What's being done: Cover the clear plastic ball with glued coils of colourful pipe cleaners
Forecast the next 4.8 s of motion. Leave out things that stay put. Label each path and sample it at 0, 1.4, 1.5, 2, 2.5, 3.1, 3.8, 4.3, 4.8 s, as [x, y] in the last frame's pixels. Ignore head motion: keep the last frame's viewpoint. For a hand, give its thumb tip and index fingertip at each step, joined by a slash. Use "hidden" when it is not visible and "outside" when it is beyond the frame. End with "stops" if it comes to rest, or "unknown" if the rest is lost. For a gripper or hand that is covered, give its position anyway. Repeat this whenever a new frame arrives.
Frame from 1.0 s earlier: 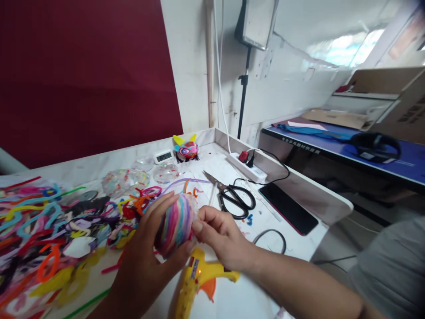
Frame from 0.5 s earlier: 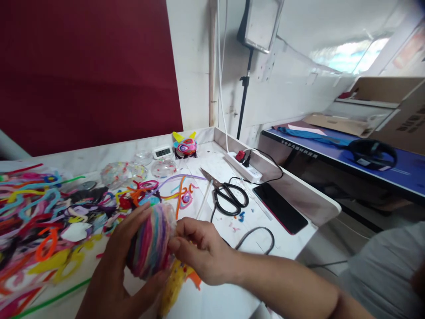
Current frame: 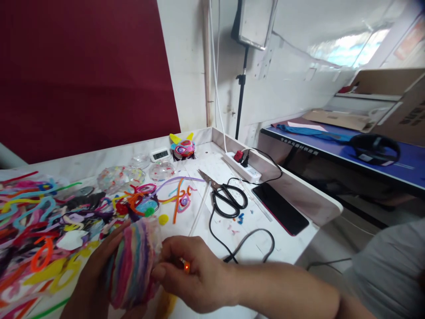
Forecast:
ball wrapped in colourful pipe cleaners: [135, 262] [131, 270] [129, 272] [134, 271] [132, 272] [133, 275] [139, 275] [136, 276] [123, 282]
left hand: [143, 280]/[122, 235] [143, 289]/[117, 247] [142, 289]/[116, 248] [146, 293]/[121, 248] [145, 293]/[122, 246] [147, 293]/[127, 248] [152, 295]/[134, 249] [153, 293]/[133, 249] [138, 300]/[123, 251]
right hand: [149, 280]/[165, 281] [148, 288]/[165, 293] [148, 289]/[164, 294] [152, 284]/[161, 292] [149, 288]/[150, 290] [144, 290]/[158, 289] [144, 294]/[166, 290] [141, 298]/[165, 293] [141, 301]/[143, 315]

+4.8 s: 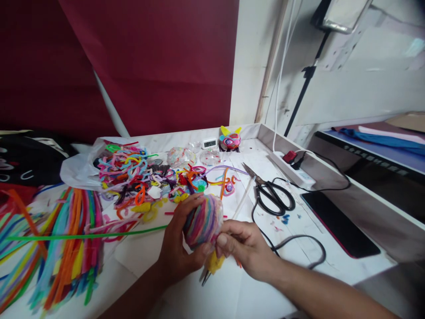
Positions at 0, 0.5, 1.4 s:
ball wrapped in colourful pipe cleaners: [203, 222] [209, 228] [214, 213]
left hand: [209, 239]/[204, 202] [210, 249]/[211, 210] [185, 204]/[194, 191]
right hand: [219, 238]/[214, 249] [228, 216]/[233, 233] [235, 212]/[235, 222]

